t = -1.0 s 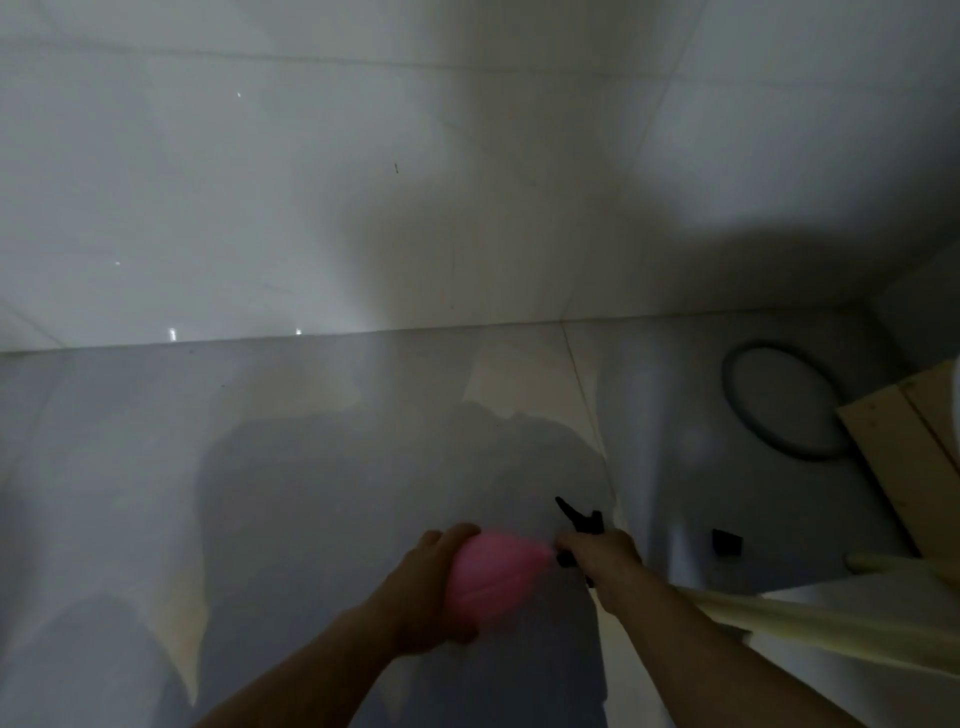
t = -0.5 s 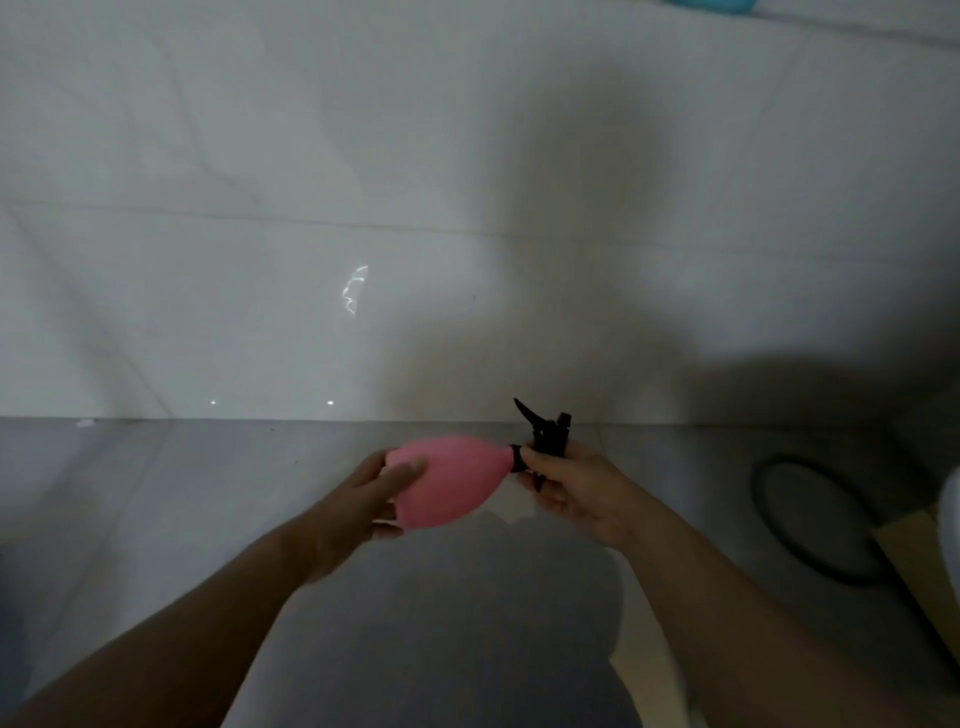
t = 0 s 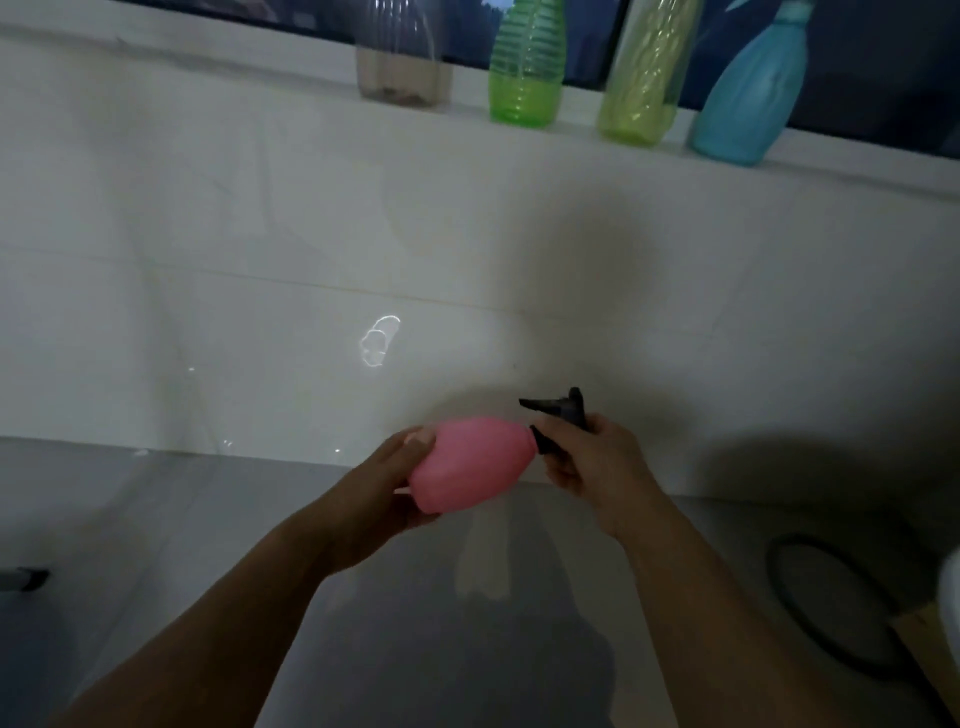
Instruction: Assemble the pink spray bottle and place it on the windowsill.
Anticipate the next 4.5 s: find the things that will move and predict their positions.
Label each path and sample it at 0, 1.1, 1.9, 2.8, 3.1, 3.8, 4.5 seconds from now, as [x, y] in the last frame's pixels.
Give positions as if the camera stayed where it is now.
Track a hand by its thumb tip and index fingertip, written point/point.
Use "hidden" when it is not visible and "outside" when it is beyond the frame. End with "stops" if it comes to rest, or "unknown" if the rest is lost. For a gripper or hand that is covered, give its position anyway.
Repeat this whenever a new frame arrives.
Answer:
pink spray bottle with black trigger: [485, 458] [547, 404] [558, 392] [947, 66] [927, 77] [914, 68] [950, 33]
left hand: [434, 432]/[444, 435] [534, 466]/[484, 336] [560, 467]/[498, 365] [871, 233]/[875, 123] [850, 213]/[857, 117] [844, 174]/[845, 109] [755, 126]/[764, 4]
right hand: [538, 422]/[546, 428] [596, 359]/[592, 379] [599, 334]/[613, 349] [856, 114]/outside [830, 129]/[924, 80] [802, 135]/[912, 73] [753, 77]/outside

